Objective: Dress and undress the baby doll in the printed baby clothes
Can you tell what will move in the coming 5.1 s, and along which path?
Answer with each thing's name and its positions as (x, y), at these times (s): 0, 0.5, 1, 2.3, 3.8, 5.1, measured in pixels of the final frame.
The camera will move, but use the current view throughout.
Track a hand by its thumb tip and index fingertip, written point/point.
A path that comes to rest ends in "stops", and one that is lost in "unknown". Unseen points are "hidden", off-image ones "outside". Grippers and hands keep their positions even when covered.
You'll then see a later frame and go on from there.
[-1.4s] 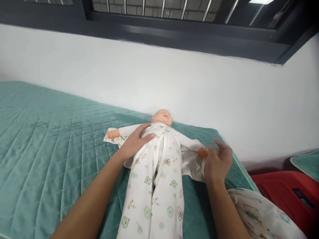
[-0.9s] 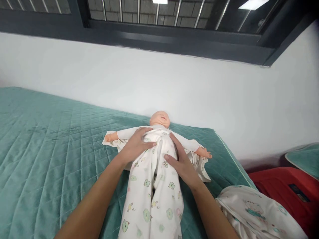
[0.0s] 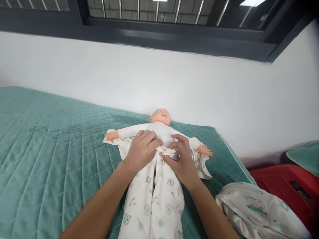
green bear-print baby pants: (155, 186) (151, 193) (151, 195) (151, 182) outside hidden
left hand: (154, 141)/(160, 144) (141, 146)/(145, 144) (134, 162)/(133, 160) (144, 171)/(144, 162) unknown
right hand: (164, 153)/(170, 149) (164, 155)/(167, 159) (165, 163)/(170, 165) (167, 184)/(170, 189) unknown

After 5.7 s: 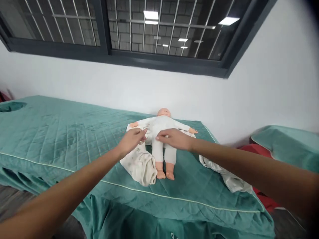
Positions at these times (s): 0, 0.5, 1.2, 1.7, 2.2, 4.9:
baby doll: (162, 127) (164, 129) (126, 117) (115, 119) (112, 119) (112, 119)
cream baby shirt: (186, 139) (186, 139) (186, 139) (186, 139) (165, 137) hidden
left hand: (150, 129)/(147, 139) (161, 127)/(163, 132) (117, 116)/(122, 122) unknown
right hand: (158, 135)/(159, 138) (164, 114)/(169, 113) (129, 104)/(130, 106) (124, 107)/(128, 110) (168, 127)/(170, 127) (185, 174)/(179, 163)

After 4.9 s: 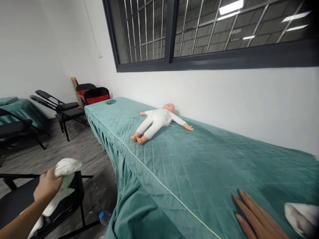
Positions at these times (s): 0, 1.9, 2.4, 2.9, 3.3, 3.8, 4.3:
teal-print white baby shirt: (302, 218) (302, 218) outside (247, 204) (247, 203) (220, 189) (225, 191)
teal-print white baby pants: hidden outside outside (282, 212) (314, 228) (286, 197) hidden
right hand: (239, 218)/(231, 197) outside outside (276, 181)/(273, 174) (276, 175)/(268, 170) (263, 192)/(261, 180) unknown

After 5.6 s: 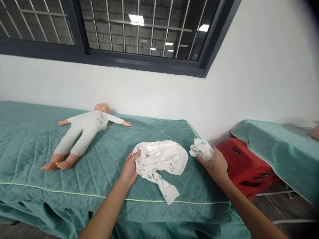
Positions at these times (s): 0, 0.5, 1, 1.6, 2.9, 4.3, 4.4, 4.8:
teal-print white baby shirt: (160, 160) (153, 154) (151, 140) (150, 166) (154, 150) stops
teal-print white baby pants: (201, 150) (209, 158) stops
left hand: (143, 150)/(144, 146) (165, 128)/(165, 134) (112, 117)/(119, 113) (136, 146)/(138, 145) (150, 134)/(146, 127) (145, 133)/(141, 131) stops
right hand: (198, 155)/(207, 145) (160, 129)/(155, 124) (192, 125)/(181, 122) (172, 148)/(166, 143) (163, 138)/(165, 130) (159, 134)/(162, 131) stops

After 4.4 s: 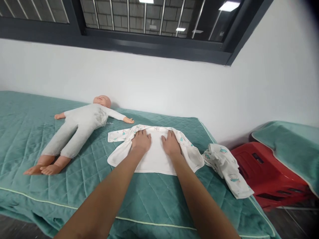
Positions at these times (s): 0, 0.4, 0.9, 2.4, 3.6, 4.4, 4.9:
left hand: (149, 134)/(144, 131) (150, 136)/(144, 131) (152, 146)/(146, 138) (146, 166)/(151, 161) (106, 136)/(111, 130) (107, 134)/(109, 127) (114, 135)/(115, 134)
right hand: (164, 136)/(169, 131) (163, 136)/(167, 131) (161, 145)/(167, 137) (156, 133)/(156, 130) (146, 134)/(144, 134) (180, 141)/(182, 142) (189, 145)/(187, 138)

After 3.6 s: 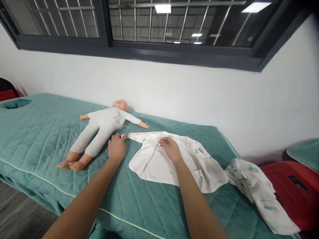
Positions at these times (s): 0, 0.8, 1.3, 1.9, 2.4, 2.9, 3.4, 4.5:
left hand: (123, 139)/(128, 134) (124, 137)/(126, 131) (130, 139)/(131, 138) (127, 139)/(129, 137) stops
right hand: (162, 141)/(159, 141) (198, 152)/(200, 153) (208, 157)/(205, 149) (219, 150)/(223, 151) (227, 150)/(228, 144) (189, 158)/(185, 147) (207, 148)/(205, 143) (198, 150)/(196, 143)

